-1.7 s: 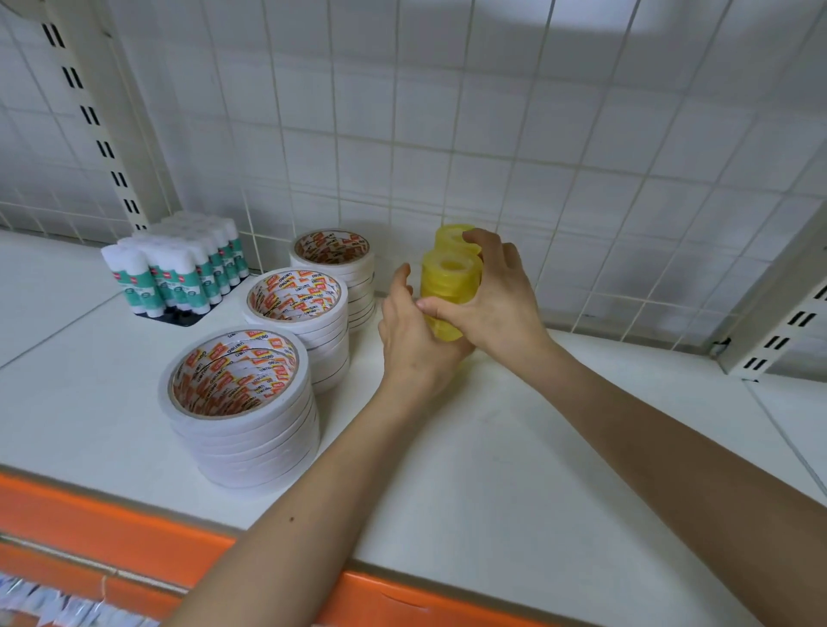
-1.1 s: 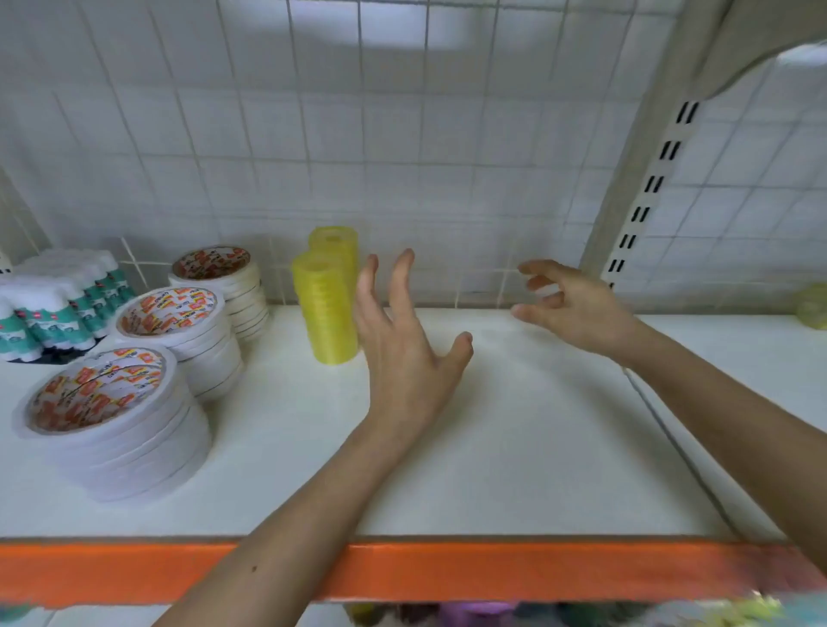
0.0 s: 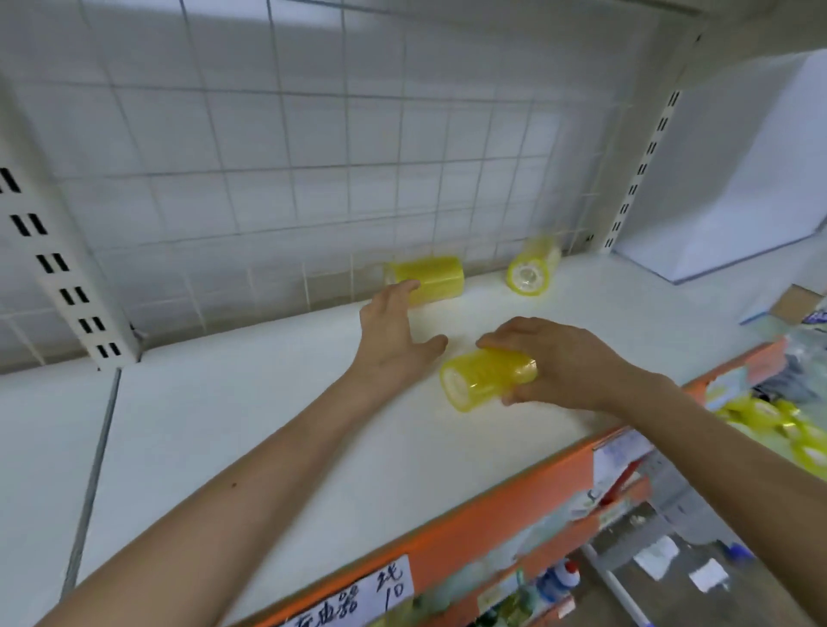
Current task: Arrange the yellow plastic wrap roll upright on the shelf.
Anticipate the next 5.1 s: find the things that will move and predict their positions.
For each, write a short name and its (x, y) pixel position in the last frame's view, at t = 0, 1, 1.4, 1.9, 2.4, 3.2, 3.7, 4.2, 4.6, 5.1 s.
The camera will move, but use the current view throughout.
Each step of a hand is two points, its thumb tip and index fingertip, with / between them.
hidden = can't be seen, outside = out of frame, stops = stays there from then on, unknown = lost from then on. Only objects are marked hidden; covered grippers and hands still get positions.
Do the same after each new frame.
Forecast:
tall yellow tape roll pack: (494, 372) (501, 299) (382, 325) outside outside outside hidden hidden outside outside
short yellow tape roll pack: (428, 279) (416, 283) (280, 338) outside outside outside outside outside stops
left hand: (445, 332)/(419, 274) (405, 302)/(410, 255) (249, 389)/(256, 315) outside outside outside outside outside unknown
right hand: (493, 393)/(468, 328) (497, 326)/(472, 274) (387, 363)/(350, 301) outside outside outside unknown

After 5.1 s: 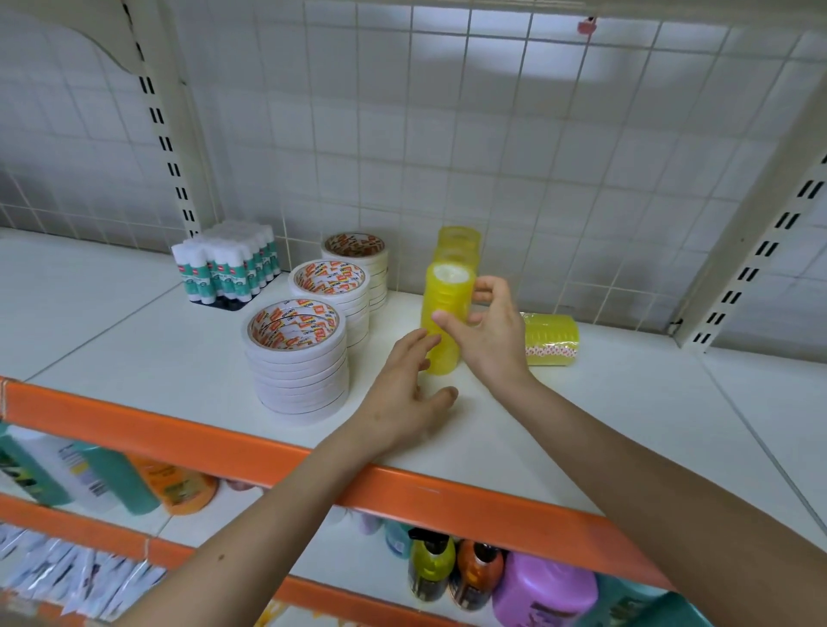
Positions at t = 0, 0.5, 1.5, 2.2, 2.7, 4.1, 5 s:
short yellow tape roll pack: (543, 339) (526, 339) (584, 324) (506, 295) (494, 289) hidden hidden
left hand: (463, 387)/(442, 328) (474, 371)/(476, 331) (636, 333)/(563, 297) (544, 352)/(515, 311) (516, 363)/(499, 320) outside outside
right hand: (431, 309)/(469, 281) (522, 346)/(517, 289) (609, 304)/(612, 258) (497, 285)/(501, 260) (490, 285)/(495, 250) outside outside

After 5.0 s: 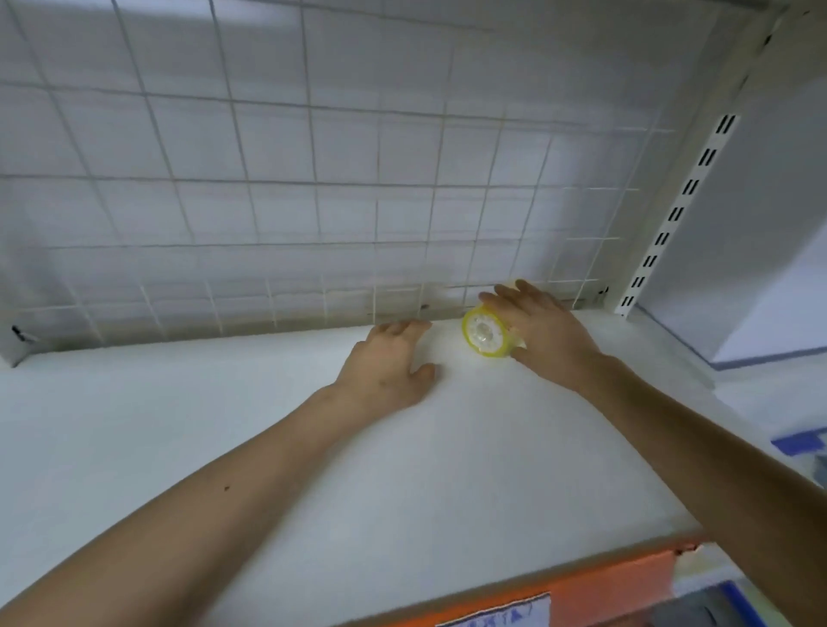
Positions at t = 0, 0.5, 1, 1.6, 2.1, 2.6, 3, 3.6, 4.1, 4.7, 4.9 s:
short yellow tape roll pack: (496, 326) (347, 335) outside outside outside outside outside outside outside outside outside
left hand: (435, 363)/(429, 315) (249, 383)/(226, 333) outside outside outside outside outside outside outside outside outside
right hand: (513, 347)/(485, 289) (352, 362)/(324, 305) outside outside outside outside unknown

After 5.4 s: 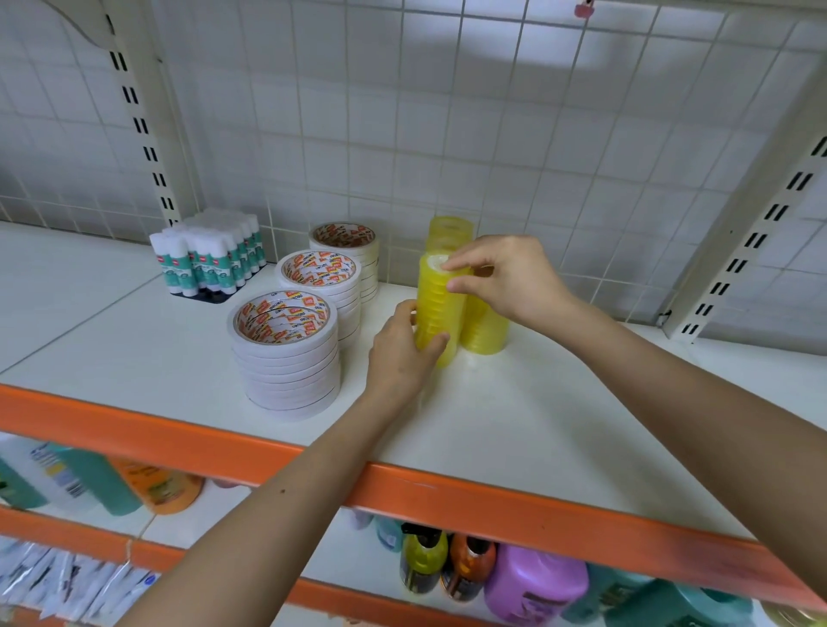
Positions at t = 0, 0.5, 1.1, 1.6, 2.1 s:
left hand: (447, 330)/(423, 303) (450, 328)/(420, 302) (410, 398)/(394, 356) (240, 450)/(255, 406) (248, 414)/(228, 339)
right hand: (443, 284)/(440, 262) (450, 283)/(446, 261) (414, 340)/(407, 319) (308, 427)/(325, 388) (307, 412)/(339, 364)

